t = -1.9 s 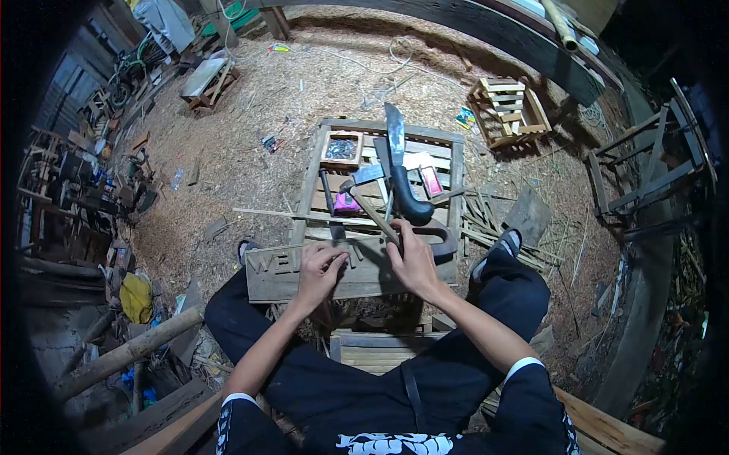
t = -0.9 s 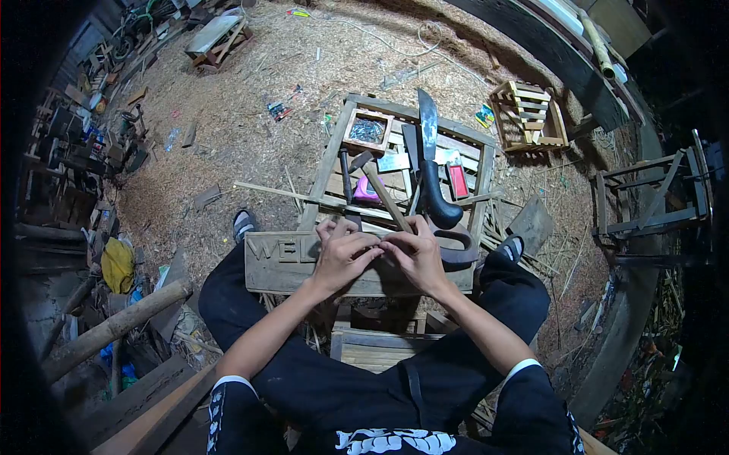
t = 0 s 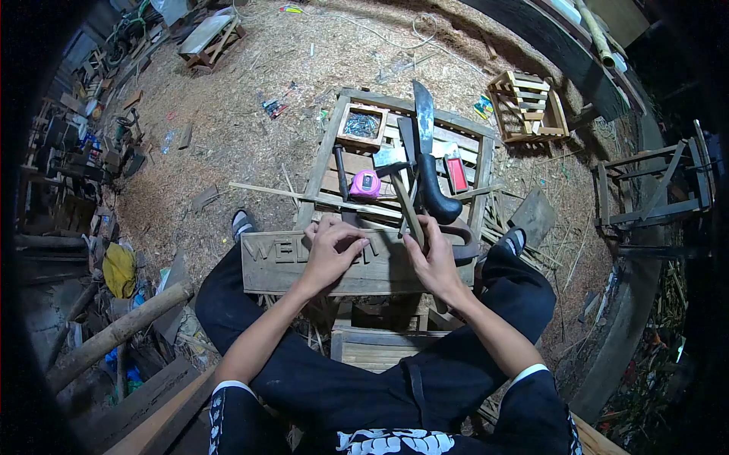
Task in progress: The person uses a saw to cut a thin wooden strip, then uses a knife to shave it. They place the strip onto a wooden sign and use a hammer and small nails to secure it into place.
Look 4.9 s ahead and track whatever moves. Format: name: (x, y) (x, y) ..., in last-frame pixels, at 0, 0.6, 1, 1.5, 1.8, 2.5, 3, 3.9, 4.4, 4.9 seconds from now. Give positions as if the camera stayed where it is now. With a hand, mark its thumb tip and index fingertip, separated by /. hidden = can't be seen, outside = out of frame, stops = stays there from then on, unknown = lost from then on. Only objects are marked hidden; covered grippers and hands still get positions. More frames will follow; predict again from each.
small hammer with wooden handle: (408, 209) (396, 219) (387, 219) (388, 219) (388, 219) (387, 219) (387, 219) (405, 243) (413, 262) (414, 264)
right hand: (405, 234)/(414, 212) (385, 246)/(400, 225) (376, 249)/(392, 228) (376, 249)/(392, 227) (376, 250)/(392, 227) (376, 250)/(391, 227) (376, 249)/(391, 227) (400, 253)/(406, 234) (414, 272)/(416, 252) (412, 274)/(413, 248)

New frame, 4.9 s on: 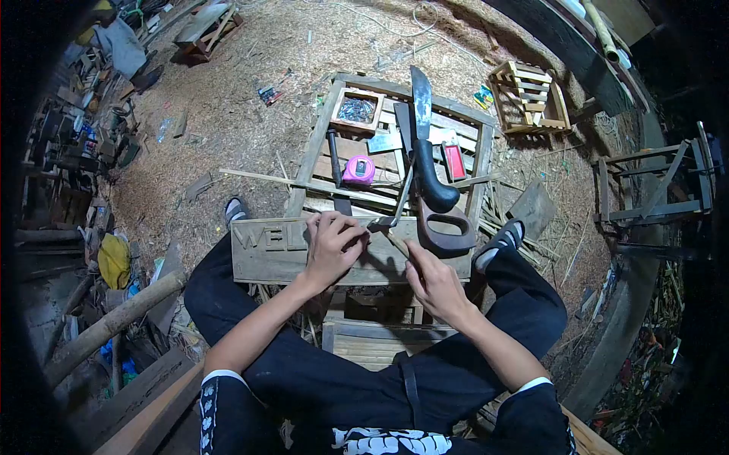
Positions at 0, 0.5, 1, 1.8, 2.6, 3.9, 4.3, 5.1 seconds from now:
left hand: (361, 239)/(361, 229) (357, 240)/(358, 231) (358, 241)/(358, 231) (359, 240)/(359, 234) (358, 240)/(358, 233) (363, 240)/(361, 232) (367, 247)/(363, 214) (366, 242)/(362, 222)

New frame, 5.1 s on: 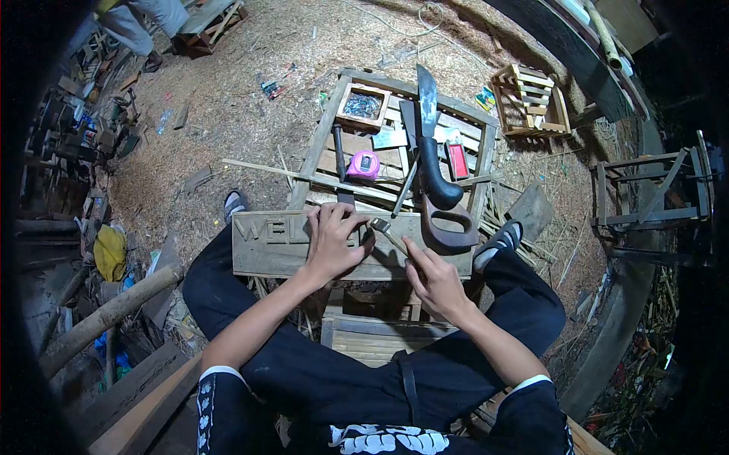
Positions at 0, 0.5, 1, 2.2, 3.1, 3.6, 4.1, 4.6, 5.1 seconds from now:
small hammer with wooden handle: (406, 250) (402, 253) (398, 255) (403, 235) (402, 238) (403, 241) (404, 245) stops
right hand: (408, 264)/(405, 232) (404, 267)/(400, 235) (404, 269)/(397, 236) (406, 246)/(402, 222) (406, 250)/(402, 228) (403, 252)/(400, 229) (405, 255)/(401, 232) stops

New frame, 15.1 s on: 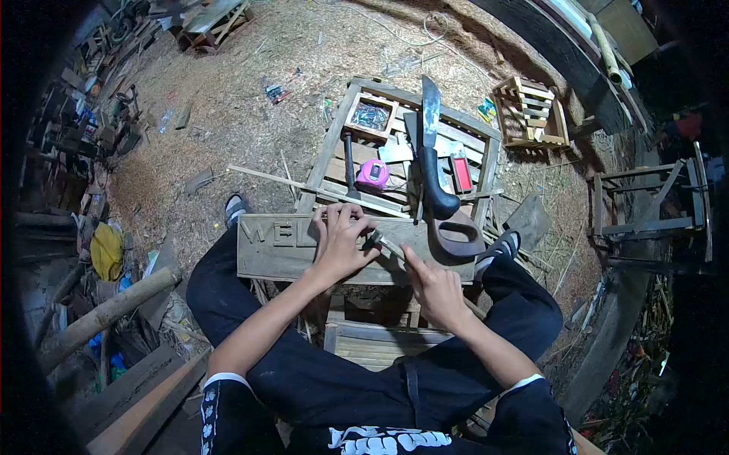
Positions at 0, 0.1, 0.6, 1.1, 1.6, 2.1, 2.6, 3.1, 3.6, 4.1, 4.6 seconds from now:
small hammer with wooden handle: (406, 258) (407, 255) (408, 257) (409, 260) (413, 261) (413, 254) (428, 242) (424, 237) (422, 241) (421, 246) (434, 269)
left hand: (376, 247)/(369, 224) (376, 246)/(370, 223) (376, 247)/(371, 225) (376, 249)/(369, 224) (376, 247)/(369, 224) (376, 244)/(370, 223) (375, 249)/(375, 221) (377, 247)/(375, 223) (377, 243)/(372, 222) (373, 246)/(366, 207) (352, 284)/(345, 245)
right hand: (408, 267)/(402, 239) (409, 266)/(405, 237) (411, 267)/(403, 238) (412, 270)/(404, 243) (410, 270)/(407, 240) (412, 263)/(408, 234) (424, 247)/(426, 219) (423, 245)/(426, 218) (417, 248)/(422, 219) (422, 257)/(426, 230) (432, 277)/(434, 259)

